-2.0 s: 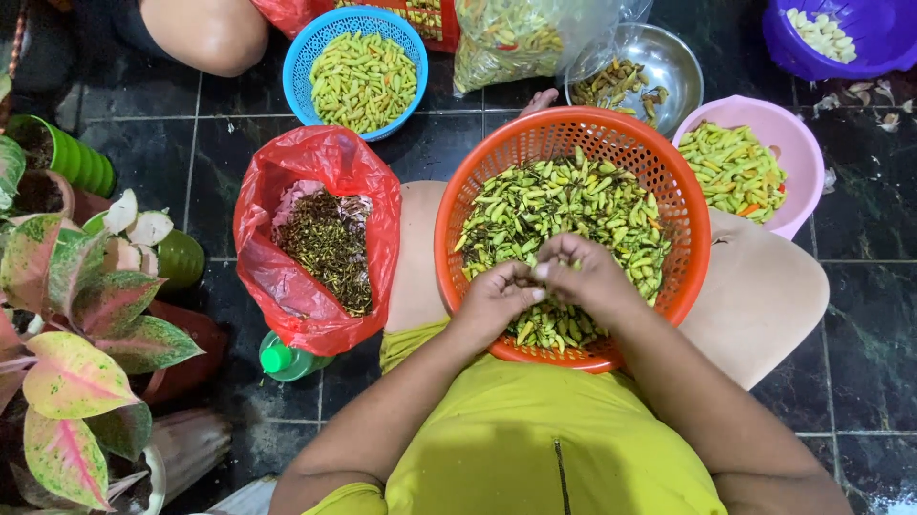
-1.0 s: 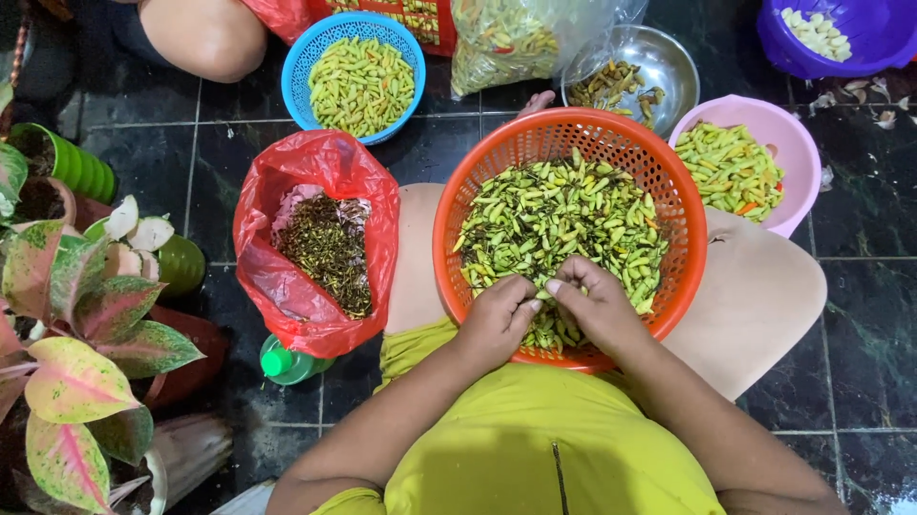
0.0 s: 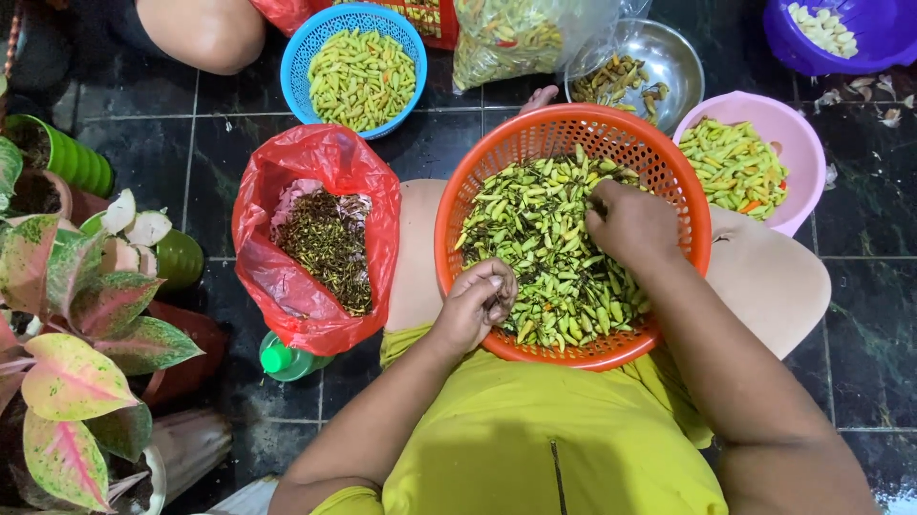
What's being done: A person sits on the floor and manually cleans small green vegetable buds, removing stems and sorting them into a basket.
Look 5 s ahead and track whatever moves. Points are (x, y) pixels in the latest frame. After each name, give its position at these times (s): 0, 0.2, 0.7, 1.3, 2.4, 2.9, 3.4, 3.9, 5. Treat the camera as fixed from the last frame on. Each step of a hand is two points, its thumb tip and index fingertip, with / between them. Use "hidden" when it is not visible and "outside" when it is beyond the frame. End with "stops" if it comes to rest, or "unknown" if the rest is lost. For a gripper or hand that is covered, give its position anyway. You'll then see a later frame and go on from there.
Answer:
handful of small green chilies: (608, 221) (600, 214) (531, 282) (587, 248) (533, 293) (547, 284) (554, 284) (526, 271) (524, 277)
left hand: (500, 277)/(502, 290) (500, 278)/(507, 285) (520, 274)/(518, 272) (490, 265)/(496, 280) (518, 276)/(515, 278) (503, 261)/(511, 265) (533, 284)/(521, 275) (514, 267)/(505, 260) (511, 268)/(510, 264)
right hand: (596, 212)/(604, 198) (599, 219)/(595, 207) (546, 288)/(535, 275) (580, 203)/(574, 220) (540, 290)/(528, 292) (554, 263)/(547, 265) (558, 254)/(549, 252) (536, 267)/(530, 261) (529, 278)/(525, 276)

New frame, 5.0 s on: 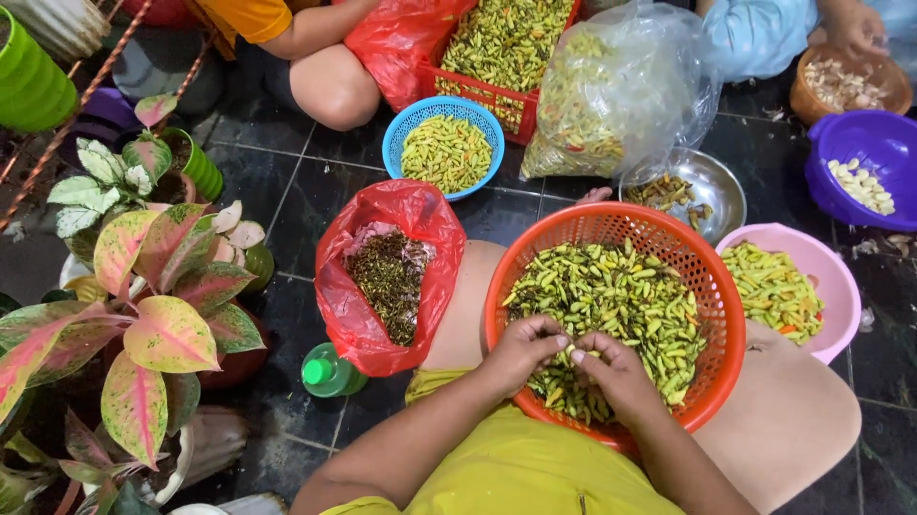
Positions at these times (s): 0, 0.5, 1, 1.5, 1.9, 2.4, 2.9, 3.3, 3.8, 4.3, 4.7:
handful of small green chilies: (573, 353) (573, 374) (558, 360) (570, 380) (576, 361) (582, 382) (592, 376) (599, 371) (820, 256) hidden hidden
left hand: (563, 342)/(563, 338) (558, 358)/(556, 357) (555, 345)/(553, 341) (568, 381)/(563, 378) (568, 353)/(565, 355) (572, 368)/(569, 368) (573, 383)/(575, 384) (586, 353)/(582, 351) (389, 259)/(396, 267) (365, 281)/(356, 269) (374, 288)/(369, 281)
right hand: (577, 356)/(574, 354) (573, 381)/(574, 381) (555, 369)/(555, 369) (579, 395)/(576, 386) (580, 374)/(589, 372) (590, 383)/(593, 388) (596, 402)/(604, 401) (603, 377)/(605, 382) (836, 239)/(838, 245) (779, 284)/(779, 286) (796, 282)/(790, 274)

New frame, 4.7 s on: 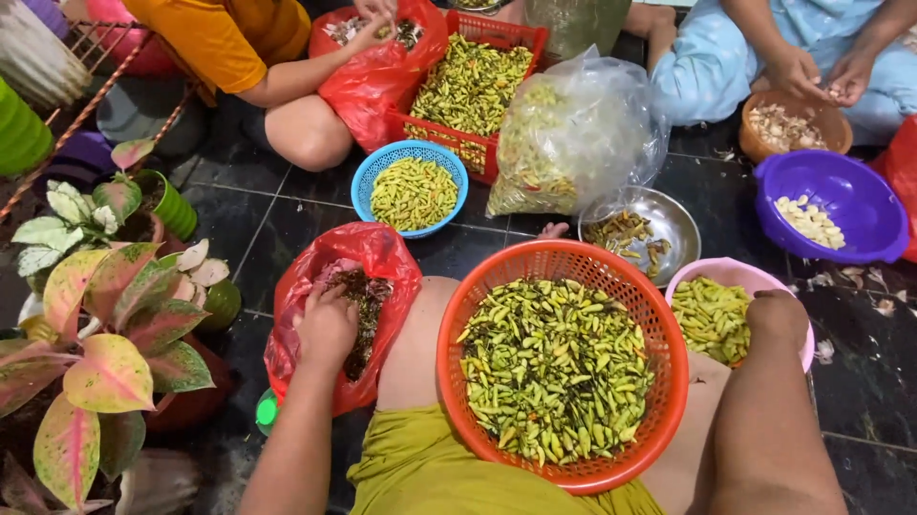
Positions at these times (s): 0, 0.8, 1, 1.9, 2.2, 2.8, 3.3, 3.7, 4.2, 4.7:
orange plastic basket of green chilies: (562, 366) (562, 366) (562, 366) (562, 366) (583, 371) (584, 361) (578, 362) (580, 361) (587, 355) (587, 355)
left hand: (354, 309)/(349, 303) (433, 363)/(430, 332) (435, 363)/(432, 332) (425, 333)/(424, 313) (573, 417)/(587, 383) (581, 442)/(610, 419) (535, 345)/(562, 337) (555, 342)/(565, 323) (602, 449)/(611, 415) (574, 349)/(574, 312)
right hand: (760, 307)/(755, 300) (757, 290)/(758, 302) (748, 288)/(745, 306) (714, 287)/(716, 292) (701, 290)/(678, 294) (684, 293)/(669, 291) (684, 305)/(694, 320) (679, 303)/(688, 307) (717, 298)/(714, 298) (716, 321)/(717, 312)

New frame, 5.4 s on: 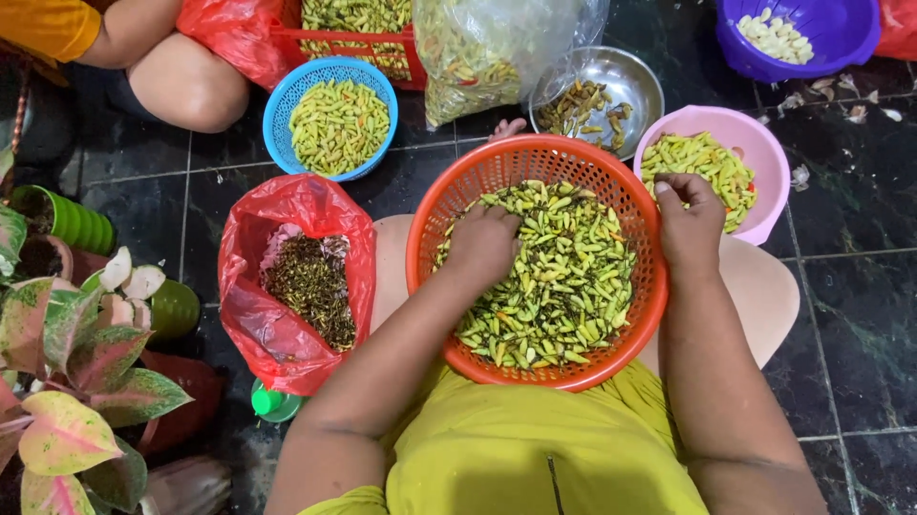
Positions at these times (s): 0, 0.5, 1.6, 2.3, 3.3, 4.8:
left hand: (513, 244)/(513, 232) (519, 279)/(521, 273) (501, 328)/(499, 322) (502, 316)/(500, 321) (445, 288)/(465, 289) (448, 298)/(463, 298)
right hand: (658, 192)/(657, 185) (578, 272)/(574, 251) (561, 212)/(562, 199) (515, 303)/(514, 295) (527, 262)/(526, 253) (492, 247)/(486, 237)

